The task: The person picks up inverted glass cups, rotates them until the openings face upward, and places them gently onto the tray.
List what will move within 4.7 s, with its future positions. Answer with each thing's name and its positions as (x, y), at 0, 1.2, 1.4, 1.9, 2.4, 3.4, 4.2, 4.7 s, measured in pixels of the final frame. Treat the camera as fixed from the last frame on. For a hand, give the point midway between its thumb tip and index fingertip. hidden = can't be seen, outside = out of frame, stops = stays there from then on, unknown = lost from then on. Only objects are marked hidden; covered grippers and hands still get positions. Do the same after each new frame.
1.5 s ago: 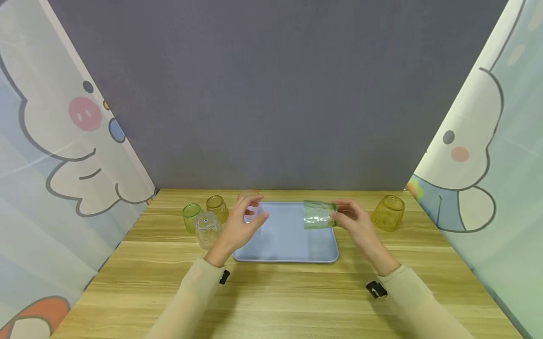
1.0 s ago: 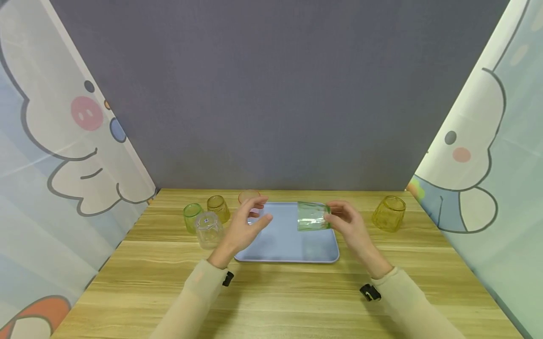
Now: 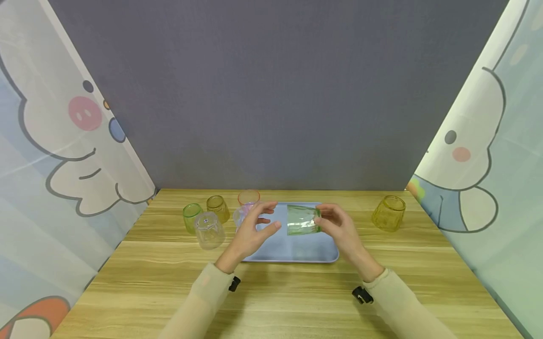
green glass cup: (303, 220) (295, 224) (294, 224) (293, 221) (289, 213) (283, 207) (279, 208) (278, 207)
left hand: (278, 216) (282, 220) (282, 221) (280, 217) (279, 210) stops
right hand: (317, 216) (307, 220) (307, 221) (310, 219) (319, 215) (341, 209) (346, 206) (350, 206)

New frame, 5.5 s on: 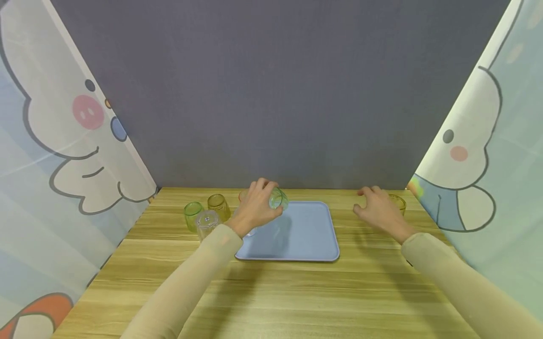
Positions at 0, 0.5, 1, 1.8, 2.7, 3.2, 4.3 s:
large yellow glass cup: (396, 206) (396, 206) (396, 206) (396, 206) (384, 211) stops
right hand: (360, 202) (372, 198) (378, 196) (387, 199) stops

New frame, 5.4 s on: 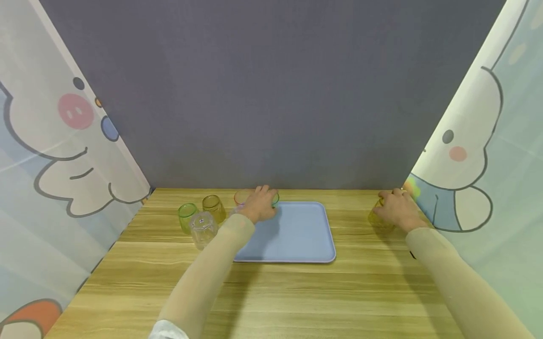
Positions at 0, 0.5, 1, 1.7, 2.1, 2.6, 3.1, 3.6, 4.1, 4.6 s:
large yellow glass cup: (383, 213) (377, 213) (366, 212) (355, 214) (349, 215) (344, 216) (336, 214) (330, 214) (326, 213) (321, 212)
left hand: (275, 201) (272, 200) (268, 200) (268, 208) (269, 210) (268, 211) (267, 211) (264, 211) (261, 209) (259, 205)
right hand: (383, 203) (379, 203) (370, 202) (360, 205) (357, 206) (350, 206) (345, 206) (344, 207) (343, 206) (338, 207)

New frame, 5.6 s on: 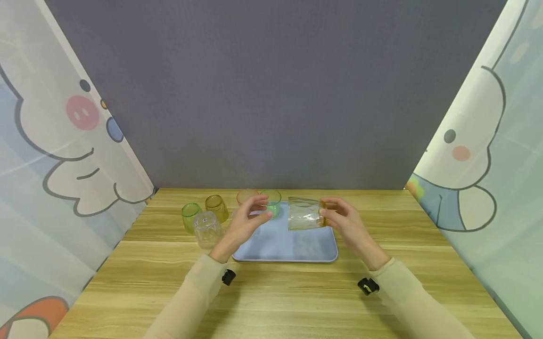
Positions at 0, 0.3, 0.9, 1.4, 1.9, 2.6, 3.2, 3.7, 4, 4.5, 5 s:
large yellow glass cup: (307, 214) (304, 215) (299, 216) (296, 216) (295, 216) (293, 217) (292, 218) (290, 215) (287, 214) (281, 212) (278, 214)
left hand: (269, 206) (271, 208) (277, 211) (279, 212) stops
right hand: (322, 207) (320, 209) (314, 209) (312, 210) (311, 210) (309, 212) (310, 216) (313, 225) (312, 234) (312, 246) (314, 257)

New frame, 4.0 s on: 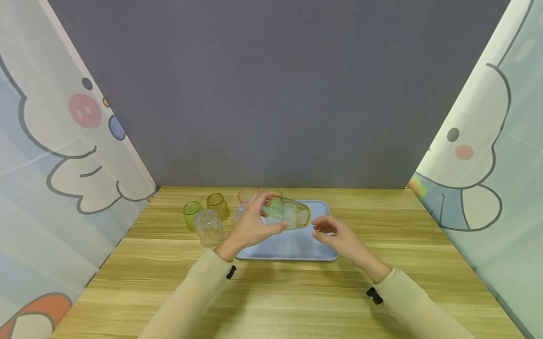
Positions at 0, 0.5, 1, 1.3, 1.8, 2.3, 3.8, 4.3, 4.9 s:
large yellow glass cup: (288, 213) (282, 211) (279, 212) (279, 214) (279, 218) (277, 220) (273, 219) stops
left hand: (283, 211) (283, 211) (283, 212) (283, 213) (284, 216) (284, 218) (280, 213) (279, 213) (265, 213)
right hand: (313, 233) (313, 245) (315, 255) (317, 262) (319, 267) stops

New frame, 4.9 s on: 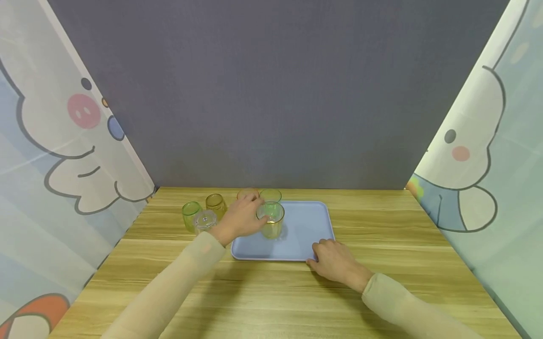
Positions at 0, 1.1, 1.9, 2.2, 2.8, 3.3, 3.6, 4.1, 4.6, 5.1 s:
clear textured glass cup: (205, 222) (205, 222) (205, 222) (208, 229) (210, 227) (211, 226) (212, 223) (213, 216) (214, 207) (216, 203)
left hand: (264, 213) (226, 214) (213, 217) (212, 218) (213, 219) (212, 219) (211, 217) (209, 212) (206, 202) (208, 196)

